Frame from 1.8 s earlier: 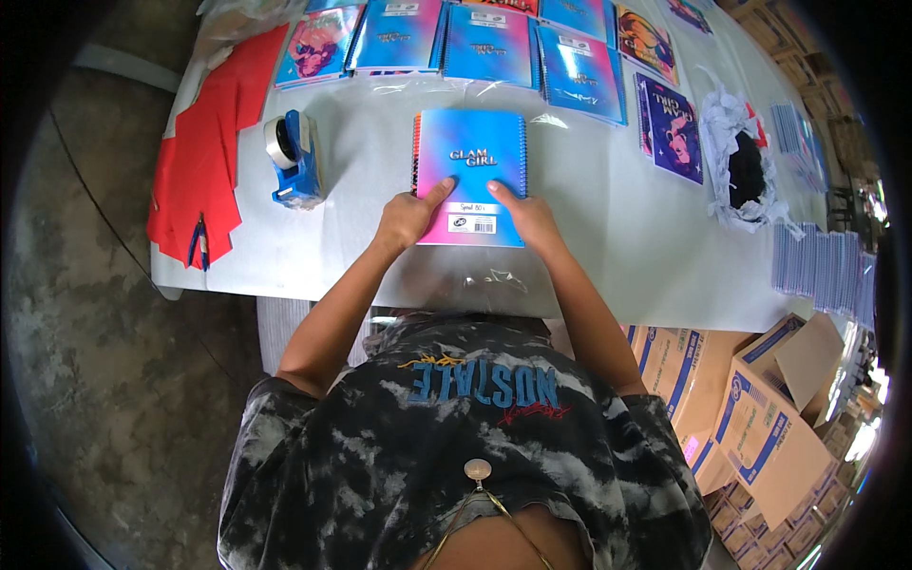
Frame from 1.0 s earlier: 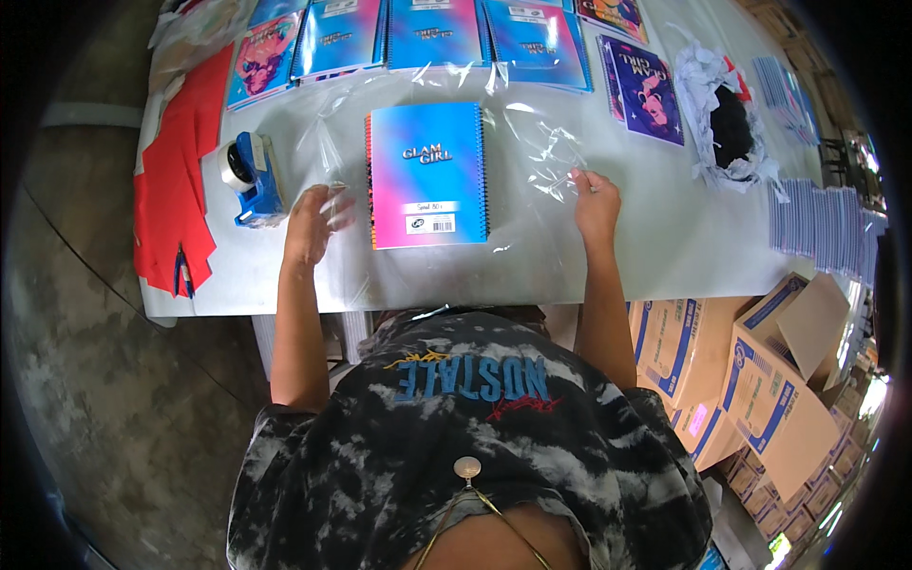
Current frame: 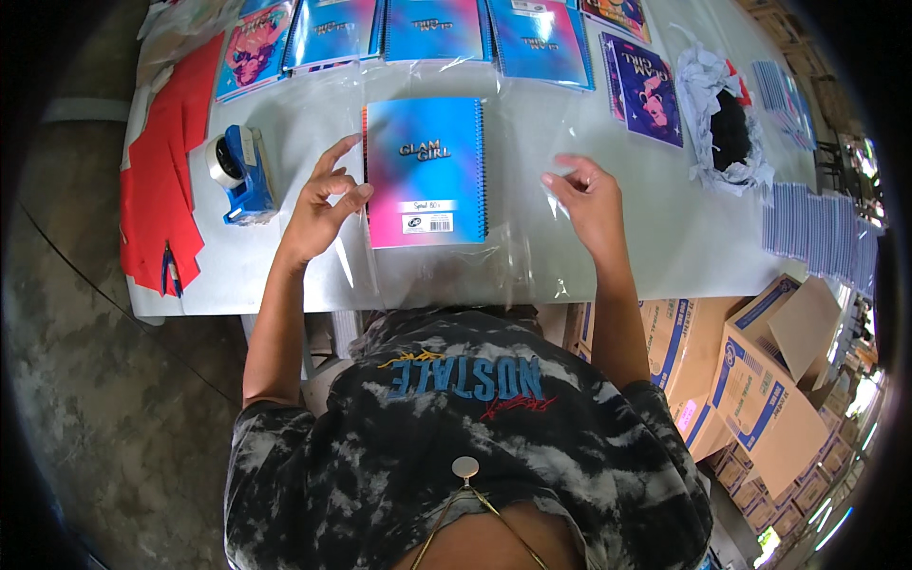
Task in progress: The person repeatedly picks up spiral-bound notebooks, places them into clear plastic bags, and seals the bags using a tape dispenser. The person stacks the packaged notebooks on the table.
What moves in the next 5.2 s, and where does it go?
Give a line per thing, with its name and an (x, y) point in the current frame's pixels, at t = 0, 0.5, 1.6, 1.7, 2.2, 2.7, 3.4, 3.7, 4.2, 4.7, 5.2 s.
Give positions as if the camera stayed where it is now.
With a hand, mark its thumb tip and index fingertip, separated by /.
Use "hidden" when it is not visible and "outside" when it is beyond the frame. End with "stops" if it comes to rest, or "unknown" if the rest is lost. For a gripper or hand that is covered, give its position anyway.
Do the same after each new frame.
clear plastic wrap: (442, 192) (448, 190) (423, 182) (420, 181) (425, 185) (424, 189) (423, 190) (423, 181) (424, 174) stops
left hand: (370, 192)/(366, 206) (371, 194)/(363, 209) (350, 71)/(321, 41) (394, 169)/(377, 131) (449, 231)/(427, 179) (239, 185)/(242, 195) (403, 180)/(371, 178) (378, 97)/(366, 68) (369, 87)/(407, 64) (389, 62)/(404, 57) (356, 40)/(335, 41)
right hand: (555, 167)/(557, 162) (541, 162)/(555, 184) (411, 185)/(422, 183) (417, 179)/(424, 179) (408, 183)/(421, 186) (423, 197)/(424, 186) (421, 196)/(395, 133) (426, 75)/(440, 18) (445, 77)/(436, 54) (413, 63)/(420, 60) (444, 25)/(463, 11)

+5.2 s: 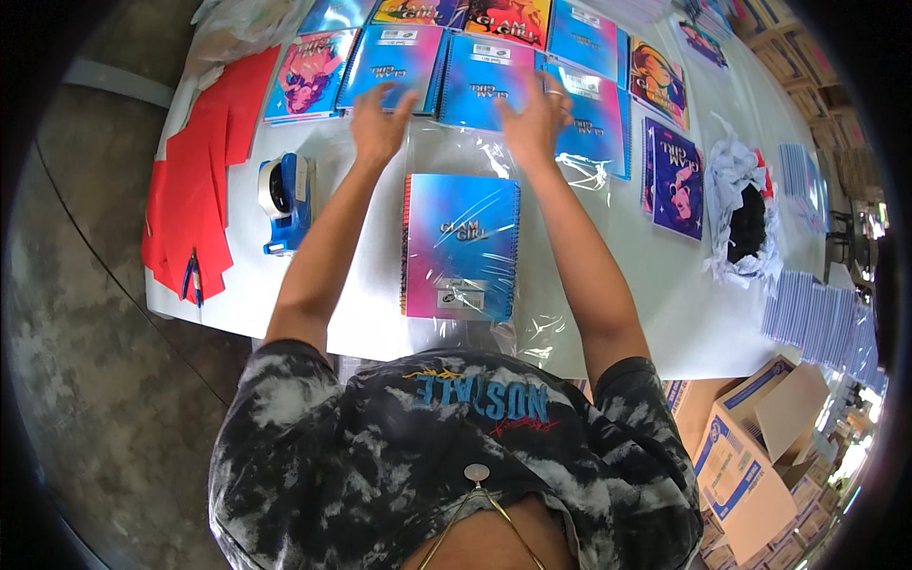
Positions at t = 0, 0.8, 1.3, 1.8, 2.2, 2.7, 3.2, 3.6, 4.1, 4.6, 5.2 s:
stack of Glam Girl spiral notebooks: (460, 245) (462, 235) (463, 231) (468, 228) (465, 222) (456, 225) (457, 233) (461, 229) (465, 230) (432, 249) (440, 244)
clear plastic wrap: (462, 239) (463, 244) (464, 246) (467, 232) (462, 240) (453, 236) (455, 245) (456, 243) (453, 248) (435, 242) (443, 218)
left hand: (413, 93)/(392, 87) (406, 226)/(381, 181) (446, 244)/(409, 209) (478, 249)/(464, 207) (464, 180)/(398, 94) (419, 282)/(443, 265) (276, 244)/(293, 241) (372, 234)/(402, 244) (516, 287)/(515, 298) (418, 250)/(377, 201) (366, 241)/(327, 183)
right hand: (503, 96)/(523, 84) (500, 217)/(528, 183) (516, 197)/(546, 169) (504, 199)/(551, 165) (465, 250)/(450, 221) (480, 239)/(469, 242) (485, 234)/(486, 250) (478, 233)/(477, 248) (425, 231)/(417, 172) (467, 238)/(484, 182) (426, 312)/(411, 272)

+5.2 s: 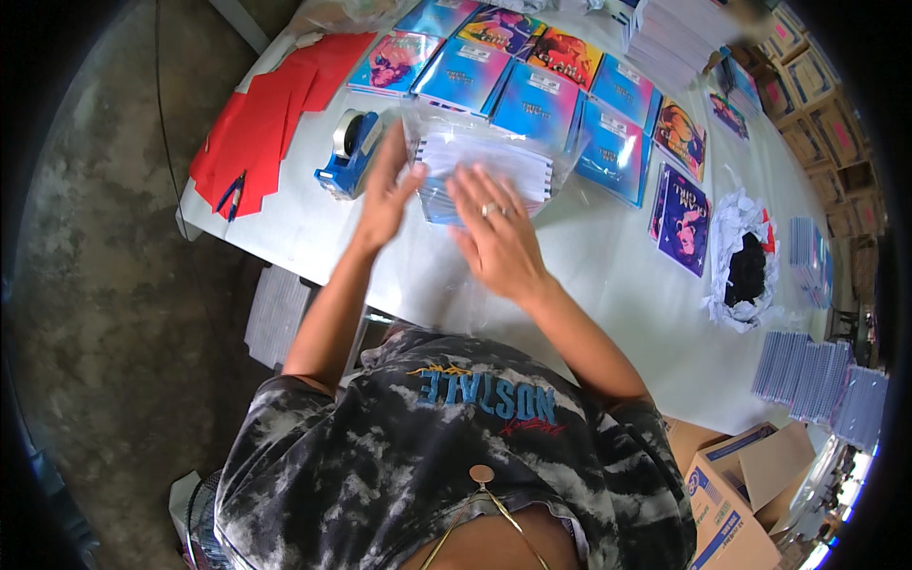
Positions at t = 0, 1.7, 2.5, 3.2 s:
stack of Glam Girl spiral notebooks: (482, 177) (486, 182) (487, 185) (644, 240)
clear plastic wrap: (487, 164) (487, 185) (487, 188) (636, 255)
left hand: (423, 165)/(403, 122) (334, 156)/(338, 174) (475, 213)/(464, 241) (613, 252)/(608, 210)
right hand: (454, 231)/(453, 192) (501, 200)/(501, 206) (500, 222)/(499, 167) (625, 347)/(624, 301)

